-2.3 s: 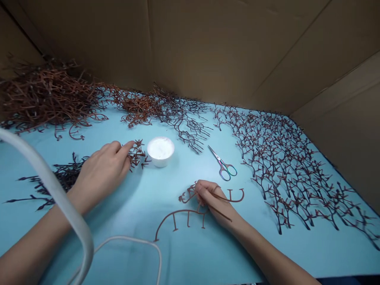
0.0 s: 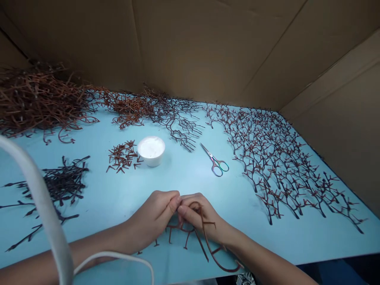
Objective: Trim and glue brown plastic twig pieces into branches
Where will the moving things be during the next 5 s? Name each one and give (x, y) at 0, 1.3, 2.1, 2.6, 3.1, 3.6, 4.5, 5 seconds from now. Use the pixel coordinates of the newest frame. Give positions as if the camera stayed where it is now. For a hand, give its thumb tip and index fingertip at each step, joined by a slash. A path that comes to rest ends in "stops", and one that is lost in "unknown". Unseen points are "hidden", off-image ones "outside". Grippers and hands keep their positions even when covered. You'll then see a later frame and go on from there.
mostly bare brown plastic sprue: (191, 225) (184, 202) outside hidden hidden hidden hidden hidden
left hand: (182, 198)/(174, 217) (136, 181)/(138, 154) (4, 83)/(19, 90) unknown
right hand: (175, 206)/(181, 224) (178, 184)/(182, 198) (104, 110)/(103, 115) (156, 93)/(153, 100) (150, 109)/(147, 105) (174, 105)/(171, 105) (164, 107)/(169, 101) (133, 91)/(135, 89)

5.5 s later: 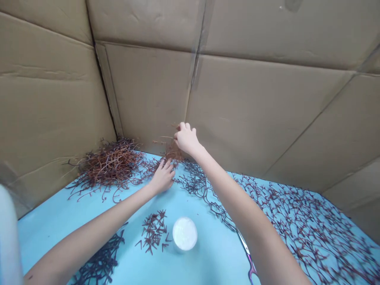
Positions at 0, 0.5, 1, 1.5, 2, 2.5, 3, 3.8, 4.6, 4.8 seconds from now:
brown plastic sprue with twig pieces: (175, 148) (226, 130) outside outside outside outside outside outside outside outside
left hand: (172, 180)/(175, 175) (173, 188)/(179, 178) outside outside outside outside outside (162, 241)/(153, 243) (160, 237)/(164, 225) (166, 270)/(172, 262)
right hand: (177, 138)/(176, 140) (221, 118)/(215, 124) outside outside outside outside outside outside outside outside

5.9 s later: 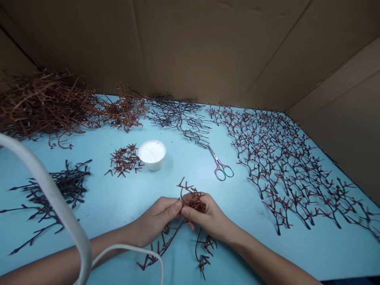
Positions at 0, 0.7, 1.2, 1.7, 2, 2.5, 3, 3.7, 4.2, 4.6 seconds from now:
brown plastic sprue with twig pieces: (189, 217) (187, 213) (188, 211) (189, 209) (189, 208) (192, 211) (193, 211) (203, 213) (196, 205) (207, 212)
left hand: (184, 201)/(184, 227) (171, 186)/(171, 210) (176, 187)/(176, 207) unknown
right hand: (179, 208)/(188, 221) (182, 196)/(182, 206) (183, 192)/(182, 203) (183, 190)/(185, 199) (184, 190)/(186, 199) (186, 194)/(187, 191) (181, 198)/(181, 200) (199, 190)/(202, 203) (181, 198)/(190, 207) (197, 194)/(203, 208)

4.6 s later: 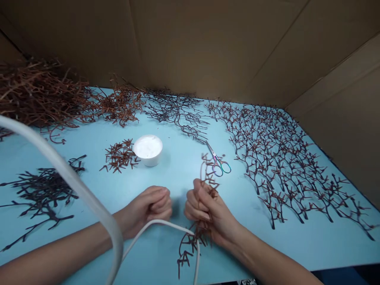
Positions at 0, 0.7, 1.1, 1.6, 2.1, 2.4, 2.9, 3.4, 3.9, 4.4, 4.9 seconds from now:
brown plastic sprue with twig pieces: (202, 207) (192, 197) (194, 195) (207, 183) (201, 186) (194, 194) (186, 200) (194, 202) (195, 195) (200, 187) (198, 183)
left hand: (170, 189)/(155, 208) (119, 147)/(118, 145) (170, 224)/(155, 237) (172, 231)/(142, 243) (177, 200)/(168, 204) (184, 204)/(180, 211) (182, 200)/(173, 217) (190, 216)/(174, 228) (176, 200)/(156, 223) (144, 176)/(125, 196) (159, 192)/(149, 206)
right hand: (193, 189)/(199, 204) (193, 178)/(194, 182) (186, 186)/(187, 187) (197, 175)/(200, 179) (188, 182)/(188, 181) (179, 196)/(179, 191) (176, 197)/(178, 198) (177, 199)/(180, 199) (187, 191)/(189, 195) (189, 178)/(190, 178) (183, 189)/(186, 178)

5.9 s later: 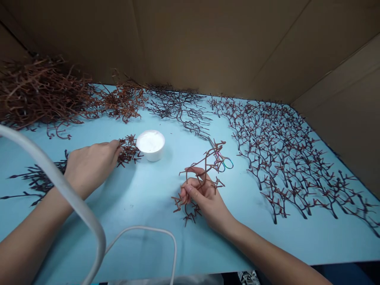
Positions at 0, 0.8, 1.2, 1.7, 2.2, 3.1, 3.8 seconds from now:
brown plastic sprue with twig pieces: (199, 180) (201, 183) (204, 177) (201, 177) (220, 171) (213, 175) (211, 186)
left hand: (121, 150)/(115, 156) (198, 209)/(180, 232) (197, 206)/(179, 234) (197, 202)/(181, 222) (177, 181)/(164, 203) (160, 195)/(154, 198) (193, 199)/(184, 218)
right hand: (185, 183)/(188, 172) (188, 187)/(181, 177) (190, 182)/(186, 176) (189, 178)/(187, 173) (222, 158)/(221, 158) (199, 175)/(205, 164) (201, 174)/(204, 175)

